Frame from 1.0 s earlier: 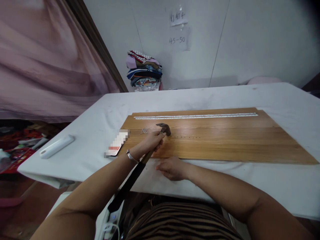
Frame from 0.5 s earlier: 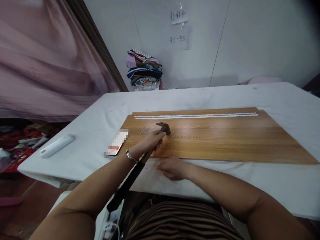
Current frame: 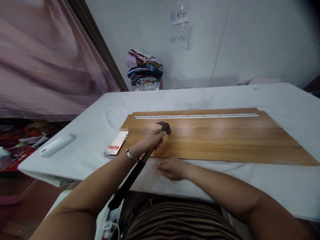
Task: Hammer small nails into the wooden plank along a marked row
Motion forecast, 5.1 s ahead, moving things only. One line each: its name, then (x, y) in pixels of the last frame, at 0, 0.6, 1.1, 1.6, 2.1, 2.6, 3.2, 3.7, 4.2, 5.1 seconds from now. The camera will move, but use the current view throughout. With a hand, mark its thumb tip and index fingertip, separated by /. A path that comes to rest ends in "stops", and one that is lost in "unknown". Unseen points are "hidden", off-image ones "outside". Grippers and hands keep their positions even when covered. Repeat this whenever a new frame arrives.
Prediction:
claw hammer with yellow and black handle: (143, 162) (162, 152) (195, 148) (203, 158) (192, 164) (191, 167) stops
left hand: (168, 131)/(166, 137) (170, 116)/(170, 121) (181, 125)/(182, 120) (197, 165)/(196, 166) (155, 124)/(158, 125) (158, 125)/(160, 127) stops
right hand: (162, 172)/(156, 174) (167, 143)/(165, 138) (182, 134)/(184, 136) (184, 143)/(182, 133) (177, 145)/(176, 137) (174, 146)/(175, 137) stops

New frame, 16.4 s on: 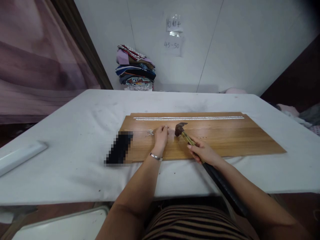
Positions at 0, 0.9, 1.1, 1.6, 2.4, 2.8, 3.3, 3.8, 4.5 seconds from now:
claw hammer with yellow and black handle: (206, 165) (207, 164) (206, 163) (211, 156) (208, 157) (207, 157) (208, 157) stops
left hand: (166, 126)/(168, 130) (166, 126)/(168, 130) (166, 126)/(168, 130) (153, 124)/(154, 125) (148, 132)/(146, 135) (145, 133)/(145, 135) (146, 135)/(146, 135) (147, 136)/(147, 136) (148, 136)/(149, 136)
right hand: (187, 146)/(183, 137) (188, 147)/(184, 137) (188, 147)/(183, 138) (194, 144)/(190, 139) (191, 148)/(192, 148) (192, 149)/(193, 149) (192, 149)/(190, 148) (192, 148)/(190, 147) (193, 145)/(189, 143)

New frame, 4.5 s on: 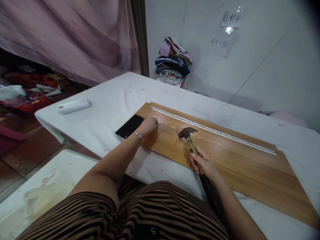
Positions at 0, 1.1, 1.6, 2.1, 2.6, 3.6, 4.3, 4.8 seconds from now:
left hand: (156, 127)/(157, 127) (157, 126)/(157, 126) (157, 126)/(158, 126) (166, 128)/(167, 126) (163, 128)/(163, 130) (171, 138)/(170, 141) stops

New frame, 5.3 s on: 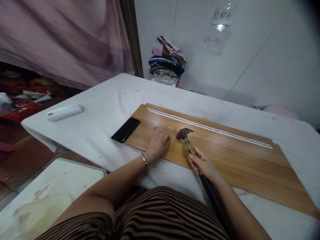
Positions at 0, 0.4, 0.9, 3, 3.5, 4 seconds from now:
left hand: (169, 139)/(169, 142) (169, 139)/(169, 141) (168, 139)/(168, 141) (193, 141)/(197, 148) stops
right hand: (188, 154)/(187, 153) (188, 154)/(189, 154) (188, 154)/(189, 153) (189, 150)/(186, 144) stops

